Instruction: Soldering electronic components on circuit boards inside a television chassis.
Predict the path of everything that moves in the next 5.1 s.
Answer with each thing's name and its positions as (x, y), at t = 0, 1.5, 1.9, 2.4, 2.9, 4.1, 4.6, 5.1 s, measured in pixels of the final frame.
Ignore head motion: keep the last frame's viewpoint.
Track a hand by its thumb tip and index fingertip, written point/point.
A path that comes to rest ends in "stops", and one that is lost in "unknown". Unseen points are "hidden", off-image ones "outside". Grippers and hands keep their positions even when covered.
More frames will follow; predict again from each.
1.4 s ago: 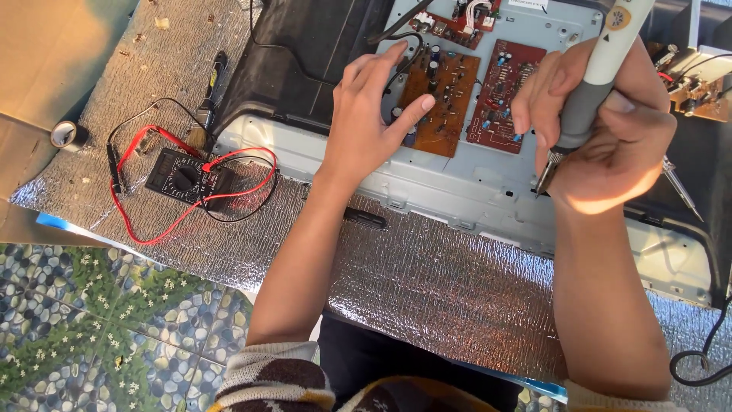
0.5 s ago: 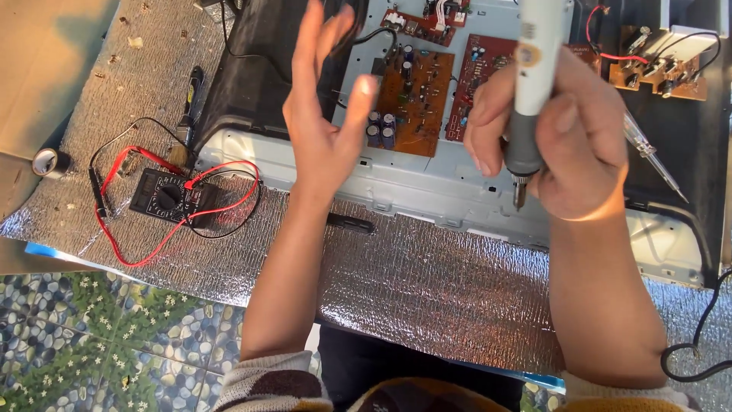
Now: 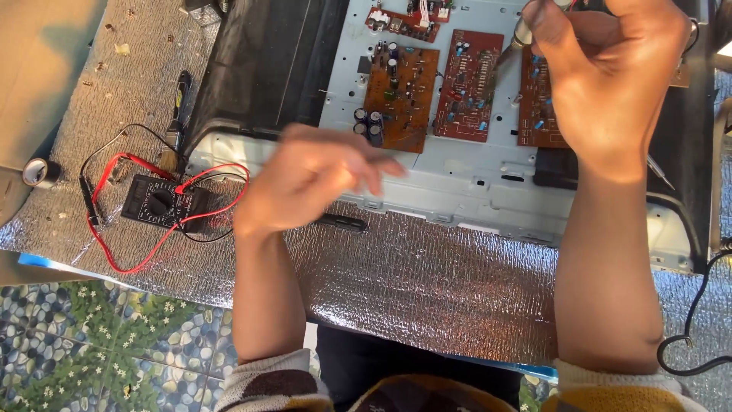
white and grey corded soldering iron: (535, 16) (536, 22) (534, 24) (533, 27) (531, 29) (523, 35) (538, 33) (536, 49)
left hand: (352, 174)/(376, 196) (384, 135)/(381, 114) (381, 134)/(382, 113) (394, 138)/(388, 112) (437, 159)/(452, 135) (445, 150)/(454, 139) (444, 152)/(455, 139) (445, 153)/(459, 130)
right hand: (534, 1)/(546, 8) (504, 23)/(515, 25) (496, 27)/(510, 27) (496, 28)/(504, 32) (495, 26)/(499, 34) (499, 26)/outside (524, 18)/(536, 20) (503, 51)/(520, 53)

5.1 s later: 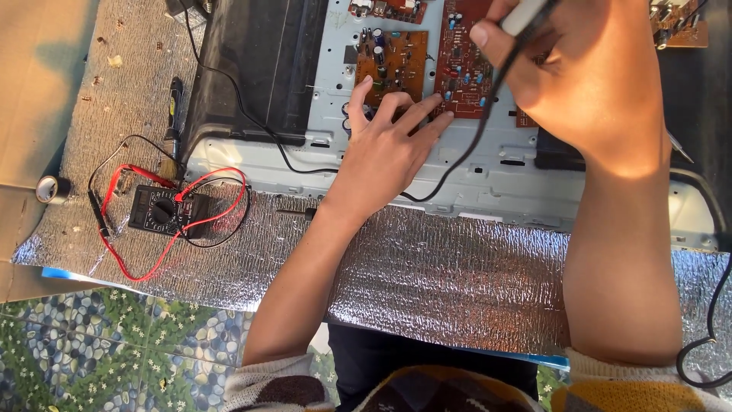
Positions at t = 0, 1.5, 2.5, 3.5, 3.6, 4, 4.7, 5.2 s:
white and grey corded soldering iron: (517, 21) (504, 27) (515, 21) (535, 9) (541, 13) (549, 15) (537, 18) (534, 24)
right hand: (482, 26)/(500, 26) (461, 34)/(483, 37) (481, 25)/(489, 19) (503, 20)/(518, 48) (508, 26)/(521, 41) (517, 37)/(530, 41) (504, 41)/(515, 38) (505, 45)/(512, 41)

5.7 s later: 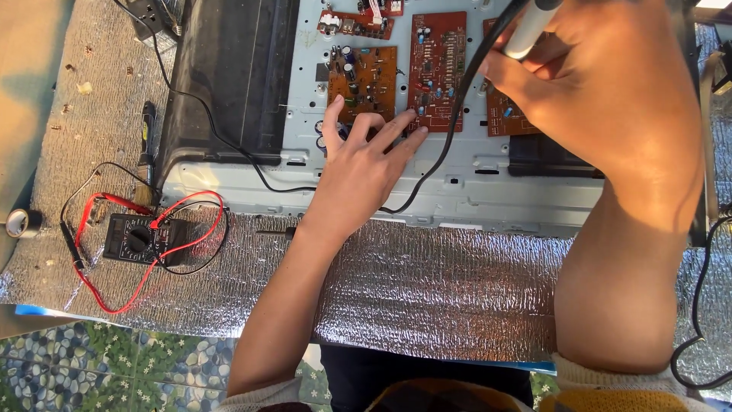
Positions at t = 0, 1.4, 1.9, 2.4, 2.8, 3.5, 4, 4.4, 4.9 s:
white and grey corded soldering iron: (523, 39) (576, 137) (602, 220) (666, 203) (633, 209) (648, 185) (646, 181) (658, 185) (654, 189)
left hand: (406, 155)/(423, 131) (473, 175)/(494, 94) (522, 215)/(524, 105) (555, 318)/(535, 214) (541, 308)/(513, 255) (531, 205)/(524, 155) (521, 196)/(510, 139) stops
right hand: (493, 59)/(547, 90) (503, 132)/(515, 108) (565, 178)/(564, 153) (630, 183)/(631, 152) (594, 192)/(594, 157) (603, 150)/(614, 138) (605, 136)/(607, 146) (619, 134)/(621, 153) (612, 137)/(615, 155)

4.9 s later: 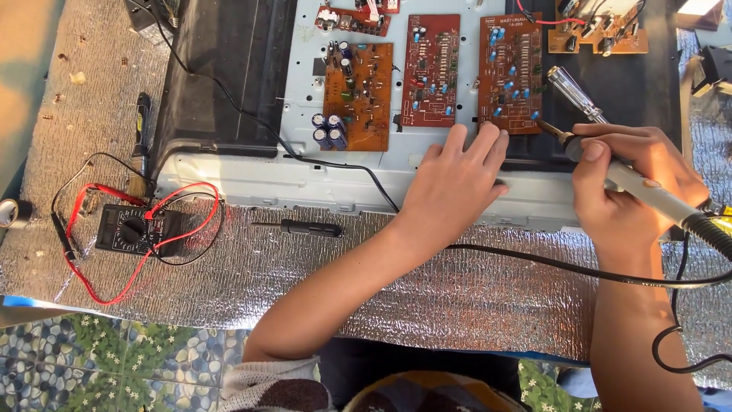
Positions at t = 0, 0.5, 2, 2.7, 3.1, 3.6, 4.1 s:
white and grey corded soldering iron: (629, 182) (631, 177) (623, 164) (617, 166) stops
right hand: (591, 133)/(594, 150) (595, 130)/(595, 142) (586, 122)/(587, 127) (582, 124)/(584, 128) (577, 126)/(578, 133) (574, 127)/(574, 132) (571, 126)/(575, 125)

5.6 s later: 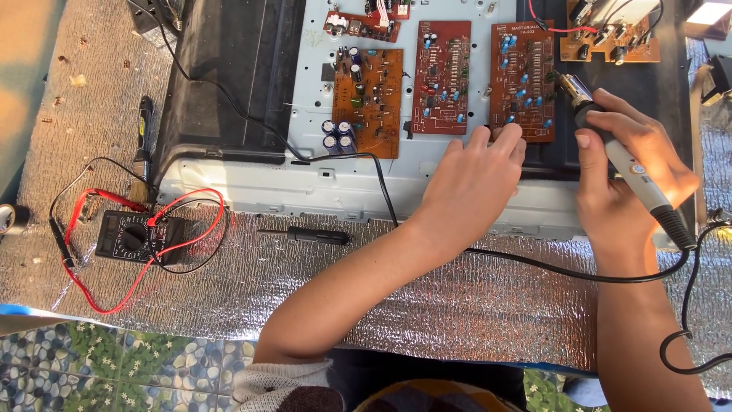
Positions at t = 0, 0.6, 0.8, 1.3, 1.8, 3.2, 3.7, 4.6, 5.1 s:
white and grey corded soldering iron: (623, 162) (622, 157) (629, 133) (620, 113) (619, 114) (616, 130) (610, 134) (581, 124) (580, 122)
left hand: (503, 171)/(508, 152) (496, 167)/(505, 154) (490, 165)/(505, 151) (490, 165)/(503, 156) (491, 163)/(503, 154) (489, 164)/(500, 162) (494, 162)/(501, 159) (495, 163)/(502, 164) (494, 162)/(499, 175)
right hand: (585, 125)/(589, 120) (584, 120)/(588, 117) (587, 100)/(596, 98) (586, 87)/(588, 86) (582, 90)/(586, 89) (575, 101)/(582, 101) (572, 103)/(578, 100) (547, 95)/(554, 84) (544, 96)/(551, 87)

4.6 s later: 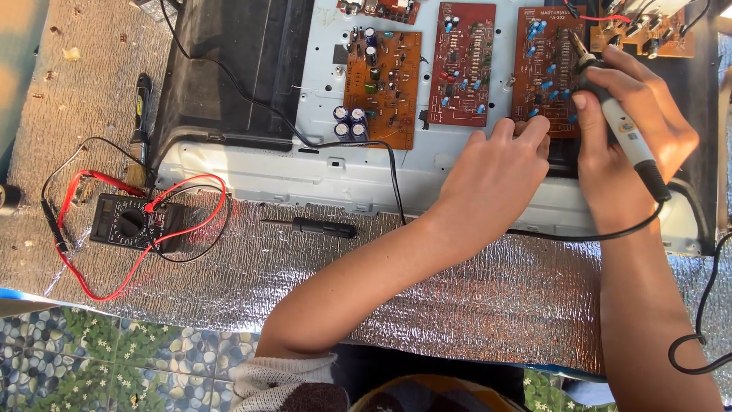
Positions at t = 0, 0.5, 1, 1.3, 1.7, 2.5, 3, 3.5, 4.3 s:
white and grey corded soldering iron: (618, 120) (616, 118) (629, 128) (634, 135) (647, 146) (664, 150) (672, 165) (666, 169) (655, 175)
left hand: (515, 159)/(523, 160) (514, 158)/(518, 171) (514, 158)/(522, 161) (514, 158)/(522, 158) (512, 159)/(520, 162) (511, 158)/(520, 156) (511, 158)/(518, 161) (504, 164)/(518, 158) (493, 184)/(529, 145)
right hand: (582, 87)/(591, 75) (578, 88)/(586, 79) (590, 95)/(598, 88) (594, 103)/(600, 97) (605, 110)/(608, 107) (622, 116)/(621, 117) (638, 131)/(635, 133) (627, 132)/(621, 135) (605, 137)/(607, 135)

